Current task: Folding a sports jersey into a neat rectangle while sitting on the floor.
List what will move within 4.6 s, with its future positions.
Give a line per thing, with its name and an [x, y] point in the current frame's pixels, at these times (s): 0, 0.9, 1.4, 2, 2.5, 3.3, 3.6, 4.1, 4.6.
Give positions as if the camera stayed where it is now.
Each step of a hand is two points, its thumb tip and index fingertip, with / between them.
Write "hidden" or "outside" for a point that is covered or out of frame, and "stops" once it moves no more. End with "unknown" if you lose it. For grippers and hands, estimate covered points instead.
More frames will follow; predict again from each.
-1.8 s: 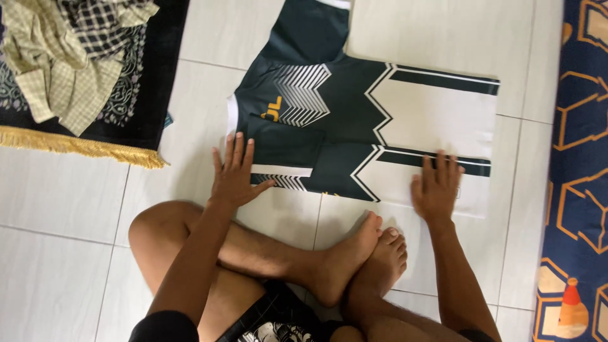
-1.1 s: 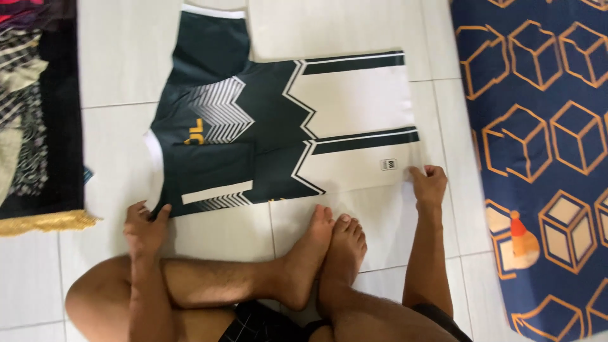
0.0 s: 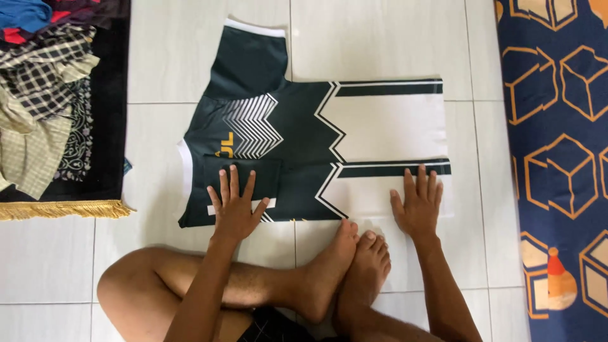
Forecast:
dark green and white sports jersey: [313, 150] [312, 150] [313, 150] [315, 175] [315, 178] [315, 155] [316, 146] stops
left hand: [269, 199]/[253, 173] [247, 73]/[221, 48] [223, 56]/[217, 55] [207, 168]/[206, 170] [215, 205]/[208, 208] [197, 79]/[190, 71] [228, 139]/[229, 117] [219, 169]/[218, 165] [220, 160]/[211, 142]
right hand: [395, 192]/[408, 172] [407, 92]/[406, 79] [421, 95]/[420, 89] [441, 170]/[441, 164] [435, 183]/[434, 181] [449, 96]/[447, 92] [424, 140]/[417, 132] [430, 176]/[431, 170] [435, 162]/[438, 148]

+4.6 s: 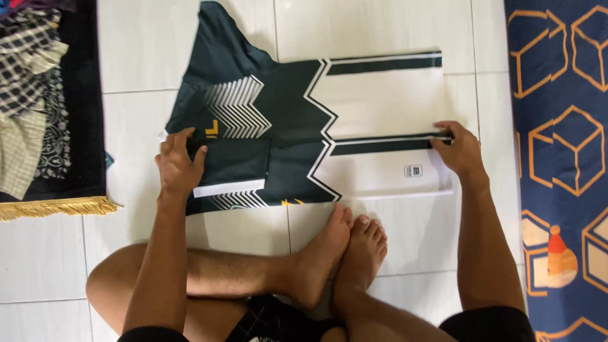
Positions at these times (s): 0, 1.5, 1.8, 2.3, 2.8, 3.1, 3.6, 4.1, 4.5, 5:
dark green and white sports jersey: [304, 135] [302, 135] [302, 135] [302, 135] [302, 135] [307, 133] [307, 129] [302, 122] [301, 143] [305, 163]
left hand: [204, 150]/[193, 131] [302, 198]/[279, 163] [311, 204]/[288, 165] [308, 195]/[282, 157] [228, 74]/[193, 58] [230, 37]/[187, 21] [224, 40]/[197, 24] [212, 20]/[205, 22] [183, 101]/[167, 99] [201, 181]/[181, 168]
right hand: [432, 142]/[436, 127] [334, 172]/[338, 150] [372, 170]/[373, 147] [407, 159]/[420, 139] [395, 82]/[395, 60] [400, 77]/[401, 65] [411, 74]/[410, 67] [434, 74]/[431, 72] [465, 116]/[450, 116] [452, 154]/[447, 155]

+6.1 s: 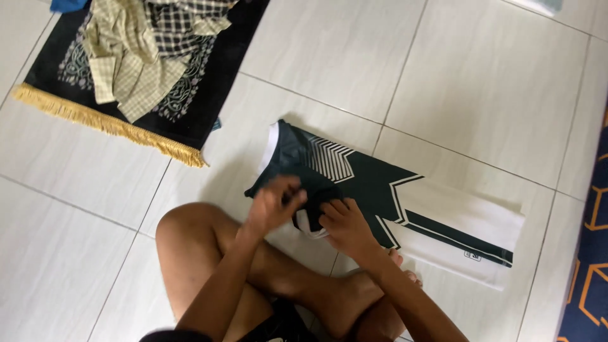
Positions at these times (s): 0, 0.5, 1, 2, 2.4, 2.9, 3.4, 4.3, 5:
left hand: [306, 196]/[299, 185] [287, 125]/[279, 120] [273, 121]/[280, 124] [302, 258]/[307, 235] [303, 240]/[304, 233] [311, 226]/[315, 222] [300, 163]/[298, 148] [340, 214]/[341, 178] [309, 197]/[334, 182]
right hand: [325, 225]/[327, 226] [315, 251]/[315, 236] [365, 200]/[375, 176] [401, 227]/[398, 217] [482, 256]/[484, 243] [325, 227]/[331, 225] [352, 183]/[356, 172] [392, 219]/[393, 196] [503, 259]/[499, 252]

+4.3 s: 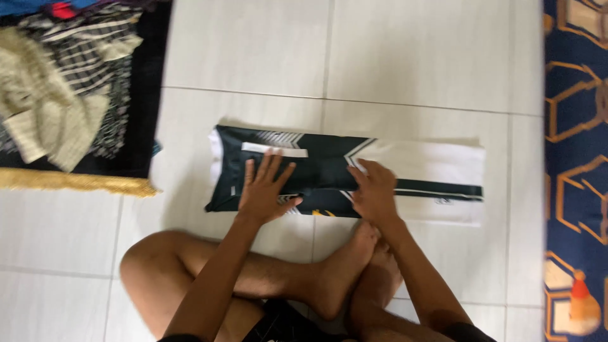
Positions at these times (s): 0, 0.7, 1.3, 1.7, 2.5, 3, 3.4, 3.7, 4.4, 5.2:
left hand: [301, 201]/[294, 164] [271, 191]/[290, 170] [299, 161]/[292, 138] [299, 160]/[290, 134] [329, 184]/[317, 146] [322, 185]/[319, 183] [320, 187]/[317, 185] [321, 175]/[318, 163] [326, 168]/[317, 140] [420, 182]/[418, 164]
right hand: [354, 190]/[349, 168] [474, 197]/[468, 192] [434, 166]/[443, 148] [460, 159]/[483, 150] [454, 191]/[472, 175] [466, 205]/[464, 195] [475, 200]/[473, 197] [464, 195]/[467, 185] [454, 177]/[486, 169] [463, 189]/[468, 187]

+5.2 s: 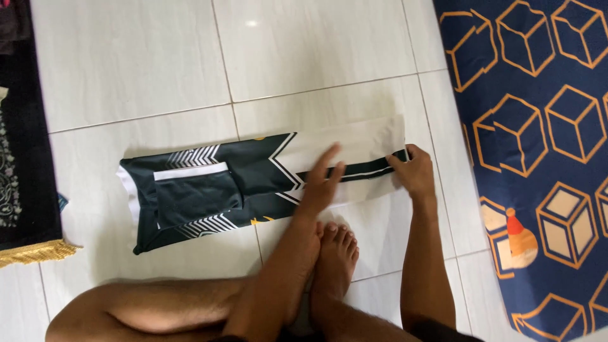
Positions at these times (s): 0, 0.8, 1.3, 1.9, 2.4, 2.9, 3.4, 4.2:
dark green and white sports jersey: [266, 179] [231, 187] stops
left hand: [342, 165]/[339, 147] [232, 171]/[257, 146] [244, 169]/[223, 151] [242, 159]/[230, 146] [279, 184]/[262, 158] [282, 185]/[260, 156] [260, 187]/[251, 167] [285, 182]/[282, 159]
right hand: [389, 160]/[394, 156] [284, 183]/[289, 156] [267, 183]/[271, 155] [251, 184]/[253, 155] [287, 177]/[290, 151] [298, 159]/[303, 133] [315, 168]/[321, 148] [319, 161]/[327, 164]

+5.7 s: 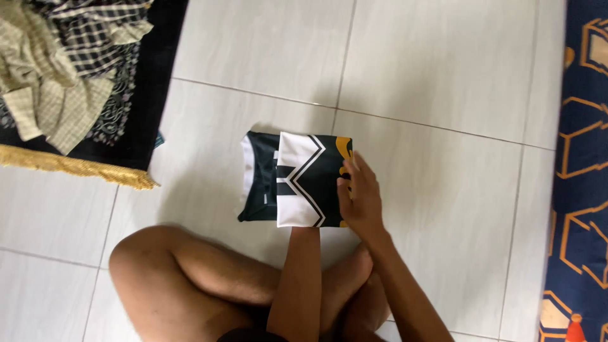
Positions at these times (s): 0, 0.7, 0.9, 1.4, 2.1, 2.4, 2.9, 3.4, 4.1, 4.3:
dark green and white sports jersey: [302, 180] [296, 180] [293, 181] stops
left hand: [315, 160]/[321, 140] [236, 170]/[268, 151] [269, 162]/[269, 154] [254, 161]/[254, 168] [256, 159]/[252, 169] [256, 157]/[252, 166] [257, 159]/[249, 161] [285, 172]/[279, 155] [300, 188]/[286, 155] [295, 186]/[280, 152]
right hand: [341, 179]/[345, 159] [306, 188]/[315, 162] [303, 188]/[312, 163] [302, 185]/[313, 159] [308, 177]/[322, 149] [304, 188]/[314, 160] [298, 200]/[310, 169] [296, 193]/[310, 162] [312, 174]/[318, 147] [336, 161]/[347, 145]

